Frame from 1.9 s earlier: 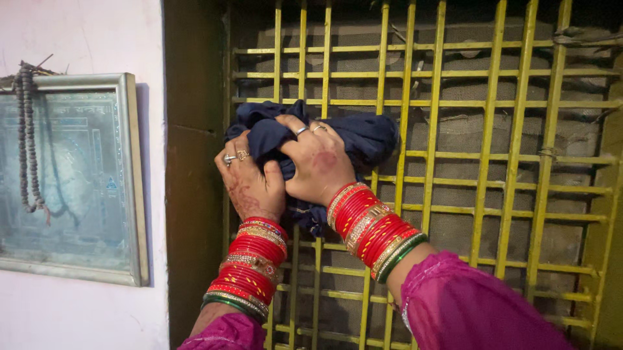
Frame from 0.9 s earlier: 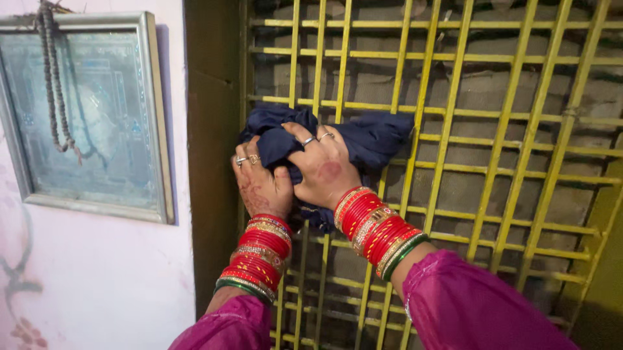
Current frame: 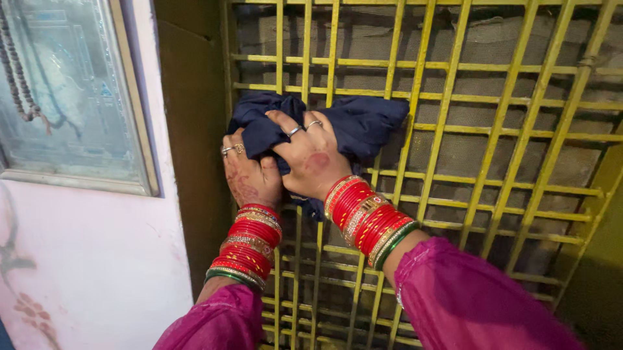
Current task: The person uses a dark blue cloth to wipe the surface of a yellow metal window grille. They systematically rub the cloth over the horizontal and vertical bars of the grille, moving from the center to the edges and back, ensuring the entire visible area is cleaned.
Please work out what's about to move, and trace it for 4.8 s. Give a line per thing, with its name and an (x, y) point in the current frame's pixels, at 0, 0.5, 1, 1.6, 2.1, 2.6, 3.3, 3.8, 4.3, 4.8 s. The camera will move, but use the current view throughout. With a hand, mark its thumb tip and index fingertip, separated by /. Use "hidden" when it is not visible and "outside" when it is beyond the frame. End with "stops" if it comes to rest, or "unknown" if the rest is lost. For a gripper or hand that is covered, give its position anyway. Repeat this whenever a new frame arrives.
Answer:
dark blue cloth: (311, 130) (314, 144) (310, 159) (307, 174) (309, 102) (327, 25) (335, 59) (334, 68) (331, 11) outside
left hand: (271, 151)/(247, 125) (269, 162)/(252, 143) (265, 178)/(255, 162) (263, 192)/(240, 170) (257, 124)/(228, 89) outside (295, 36)/(304, 19) (308, 55)/(298, 26) outside outside
right hand: (277, 165)/(276, 149) (280, 179)/(278, 165) (281, 195)/(277, 181) (287, 210)/(274, 191) (293, 130)/(285, 108) (323, 67)/(308, 22) (336, 104)/(307, 62) (333, 113)/(315, 40) (339, 41)/outside (338, 6)/outside

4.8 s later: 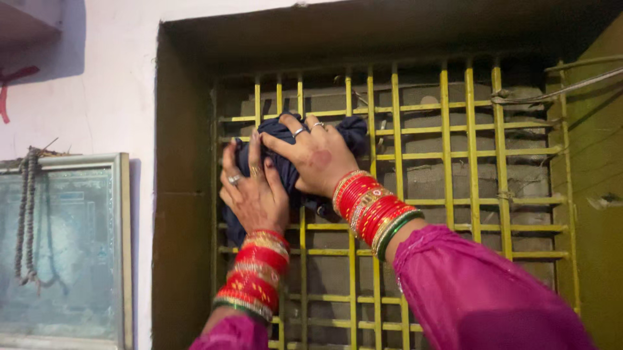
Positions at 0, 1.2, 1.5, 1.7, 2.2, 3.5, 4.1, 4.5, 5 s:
dark blue cloth: (290, 163) (284, 140) (281, 160) (281, 181) (272, 125) (286, 98) (289, 102) (285, 111) (278, 135)
left hand: (270, 161)/(253, 133) (256, 133)/(249, 127) (252, 153)/(245, 147) (254, 173)/(248, 163) (251, 111)/(242, 93) (263, 79)/(252, 64) (259, 89)/(250, 79) (254, 106)/(242, 95) (243, 131)/(231, 132)
right hand: (296, 168)/(266, 136) (281, 142)/(262, 122) (274, 163)/(257, 140) (285, 188)/(262, 159) (286, 136)/(258, 92) (291, 102)/(270, 61) (287, 104)/(266, 72) (282, 121)/(260, 91) (277, 149)/(251, 116)

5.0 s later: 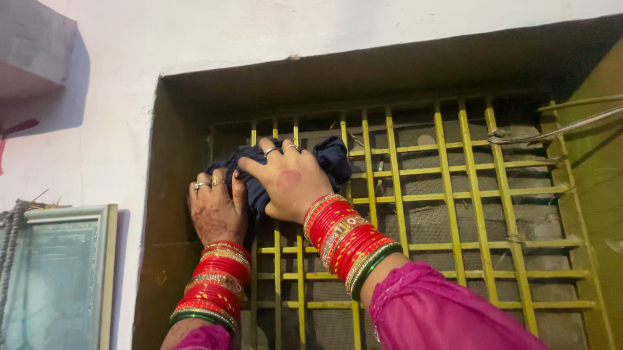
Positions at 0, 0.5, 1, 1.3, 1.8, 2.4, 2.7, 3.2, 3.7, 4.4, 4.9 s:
dark blue cloth: (273, 179) (265, 210) (264, 240) (262, 257) (271, 278) (275, 290) (285, 228) (314, 232) (319, 237) (321, 244) (318, 283)
left hand: (236, 175)/(225, 176) (230, 212)/(219, 217) (230, 243)/(217, 248) (227, 264)/(214, 268) (229, 287)/(215, 290) (239, 304)/(217, 272) (241, 229)/(219, 203) (298, 242)/(268, 207) (302, 246)/(271, 222) (287, 243)/(259, 235) (279, 291)/(252, 278)
right hand: (271, 193)/(244, 161) (264, 230)/(231, 199) (260, 266)/(230, 230) (262, 292)/(230, 252) (267, 312)/(234, 277) (274, 315)/(243, 277) (281, 239)/(248, 201) (334, 246)/(291, 207) (337, 265)/(298, 213) (321, 277)/(301, 220) (321, 312)/(294, 268)

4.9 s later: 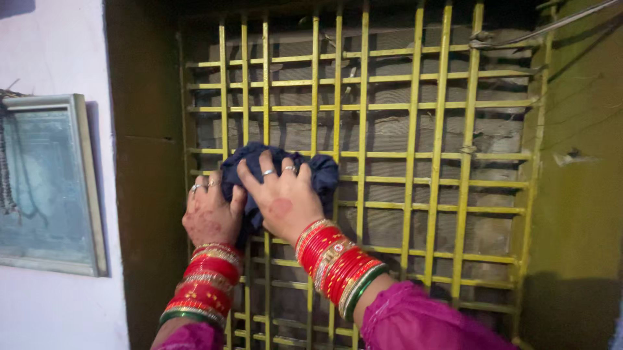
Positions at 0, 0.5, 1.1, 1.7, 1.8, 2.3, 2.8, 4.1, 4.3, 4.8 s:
dark blue cloth: (273, 181) (274, 215) (268, 235) (249, 223) (240, 200) (218, 210) (221, 224) (222, 272) (224, 285) (222, 315)
left hand: (240, 186)/(218, 174) (240, 222)/(219, 211) (239, 242)/(215, 228) (220, 224)/(202, 207) (211, 200)/(188, 185) (201, 216)/(187, 195) (205, 231)/(192, 212) (208, 284)/(198, 258) (211, 298)/(199, 273) (211, 330)/(202, 302)
right hand: (269, 202)/(244, 163) (270, 236)/(243, 201) (264, 261)/(240, 224) (251, 242)/(218, 203) (243, 216)/(204, 175) (230, 233)/(193, 193) (230, 250)/(194, 211) (227, 310)/(198, 263) (230, 317)/(196, 275) (226, 347)/(193, 308)

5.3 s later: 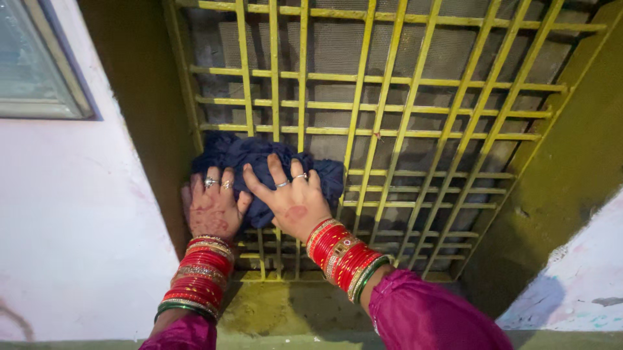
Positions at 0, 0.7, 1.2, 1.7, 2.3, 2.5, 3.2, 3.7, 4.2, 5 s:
dark blue cloth: (265, 175) (284, 199) (349, 21) outside (350, 59) (346, 87) (334, 163) (331, 188) (329, 208) (419, 11)
left hand: (249, 193)/(228, 169) (258, 203)/(237, 181) (303, 35)/outside (343, 44)/outside (319, 101)/(290, 37) (313, 127)/(289, 70) (304, 195)/(286, 153) (299, 215)/(286, 176) (288, 231)/(286, 196) (340, 67)/outside
right hand: (278, 212)/(247, 168) (300, 225)/(265, 182) (367, 54)/outside outside (358, 82)/(327, 13) (357, 111)/(325, 53) (354, 187)/(318, 147) (349, 210)/(315, 171) (346, 239)/(315, 200) (450, 44)/outside

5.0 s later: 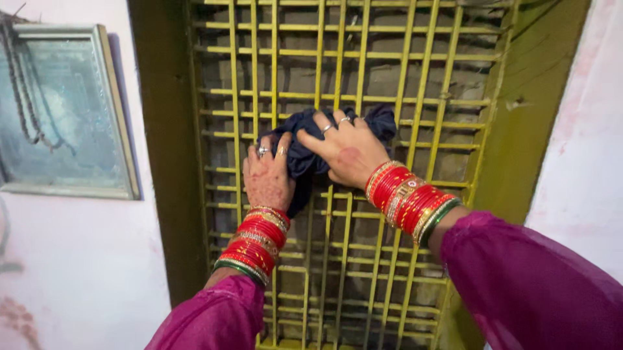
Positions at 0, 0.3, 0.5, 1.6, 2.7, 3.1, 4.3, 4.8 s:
dark blue cloth: (317, 146) (331, 128) (329, 135) (325, 208) (327, 250) (349, 228) (442, 90) (442, 93)
left hand: (282, 172)/(287, 133) (294, 148)/(302, 104) (302, 163)/(300, 115) (296, 233)/(301, 197) (293, 270)/(304, 238) (308, 248)/(325, 216) (398, 88)/(409, 63) (399, 97)/(422, 57)
right hand: (334, 163)/(303, 132) (345, 143)/(318, 102) (341, 149)/(318, 111) (337, 235)/(317, 200) (342, 275)/(320, 242) (366, 252)/(342, 219) (456, 117)/(446, 66) (449, 120)/(440, 65)

